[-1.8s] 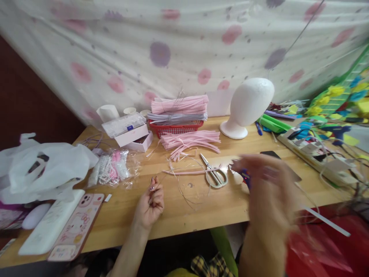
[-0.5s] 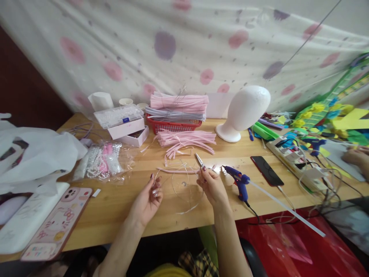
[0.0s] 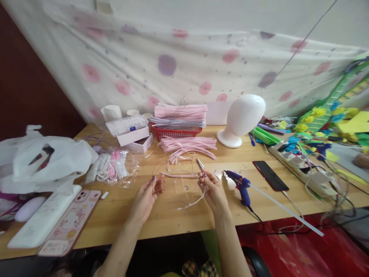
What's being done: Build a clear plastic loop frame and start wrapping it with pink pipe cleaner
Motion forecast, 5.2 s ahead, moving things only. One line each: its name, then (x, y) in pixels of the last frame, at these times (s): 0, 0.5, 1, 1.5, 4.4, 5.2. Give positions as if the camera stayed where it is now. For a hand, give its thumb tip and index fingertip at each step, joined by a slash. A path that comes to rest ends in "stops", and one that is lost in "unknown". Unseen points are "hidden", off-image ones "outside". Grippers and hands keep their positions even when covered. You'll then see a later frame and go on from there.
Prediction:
clear plastic loop strip: (183, 183) (181, 202) (177, 211) (176, 210) (182, 198) (183, 197)
smartphone in pink case: (72, 222) (72, 222) (72, 222) (72, 222) (88, 213) (90, 210)
left hand: (159, 177)/(162, 177) (160, 175)/(161, 185) (177, 179)/(173, 195) (173, 177)/(170, 192) (103, 209)/(106, 203) (109, 200)/(99, 187)
right hand: (202, 175)/(202, 171) (203, 181)/(201, 178) (189, 182)/(191, 196) (193, 183)/(189, 192) (200, 186)/(196, 190) (200, 186)/(196, 189)

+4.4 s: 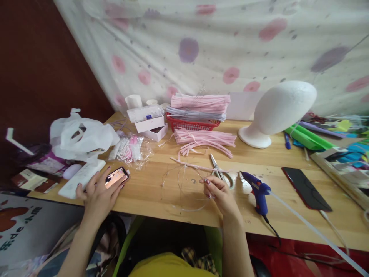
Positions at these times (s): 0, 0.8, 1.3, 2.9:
smartphone in pink case: (108, 183) (110, 181) (104, 179) (99, 185)
left hand: (119, 183)/(122, 179) (124, 177)/(118, 165) (119, 172)/(118, 166) (107, 186)/(99, 186)

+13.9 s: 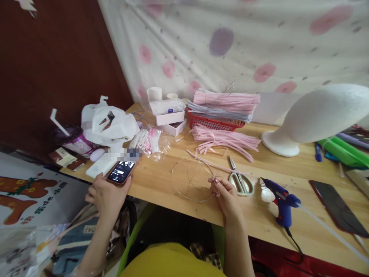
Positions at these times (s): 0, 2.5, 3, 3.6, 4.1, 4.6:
right hand: (214, 180)/(209, 183) (210, 181)/(206, 184) (216, 181)/(211, 183) (216, 181)/(211, 182) (214, 185)/(210, 187) (217, 190)/(214, 189)

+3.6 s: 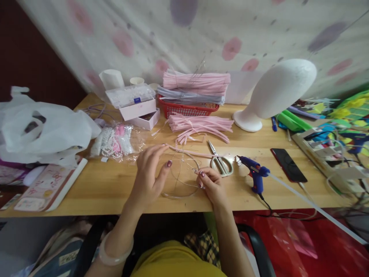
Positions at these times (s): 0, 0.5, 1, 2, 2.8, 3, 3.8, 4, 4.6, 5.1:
clear plastic loop strip: (180, 175) (178, 176) (177, 181) (156, 168) (150, 172) (151, 174) (152, 176) (152, 177) (158, 184) (165, 185)
left hand: (167, 164)/(170, 150) (155, 155)/(163, 155) (155, 170)/(159, 169) (132, 167)/(128, 172) (125, 178)/(128, 180) (129, 179)/(133, 178) (141, 178)/(143, 172) (148, 169)/(151, 168) (148, 176)/(149, 182) (153, 177)/(156, 183)
right hand: (201, 173)/(196, 174) (199, 177)/(196, 179) (203, 180)/(200, 180) (202, 180)/(200, 176) (187, 182)/(186, 185) (188, 187)/(189, 186) (171, 177)/(168, 168) (158, 175)/(157, 178) (162, 200)/(158, 208) (172, 206)/(165, 213)

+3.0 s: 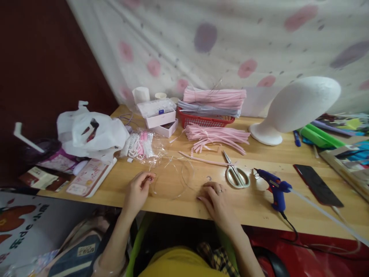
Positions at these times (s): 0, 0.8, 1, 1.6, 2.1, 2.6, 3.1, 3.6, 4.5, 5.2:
clear plastic loop strip: (168, 177) (170, 178) (172, 179) (179, 183) (185, 185) (186, 194) (199, 186) (205, 181) (205, 186) (185, 175)
left hand: (149, 179)/(153, 179) (162, 179)/(163, 174) (169, 170)/(171, 171) (171, 176)/(170, 181) (175, 177)/(176, 183) (179, 175)/(178, 180) (190, 176)/(191, 184) (207, 164)/(204, 175) (193, 171)/(195, 182) (168, 168)/(167, 178)
right hand: (203, 194)/(203, 194) (188, 180)/(186, 173) (178, 176)/(175, 181) (183, 198)/(178, 205) (190, 206)/(184, 211) (193, 212)/(191, 215) (233, 197)/(228, 194) (231, 192)/(228, 189) (222, 196)/(215, 195) (214, 186)/(212, 179)

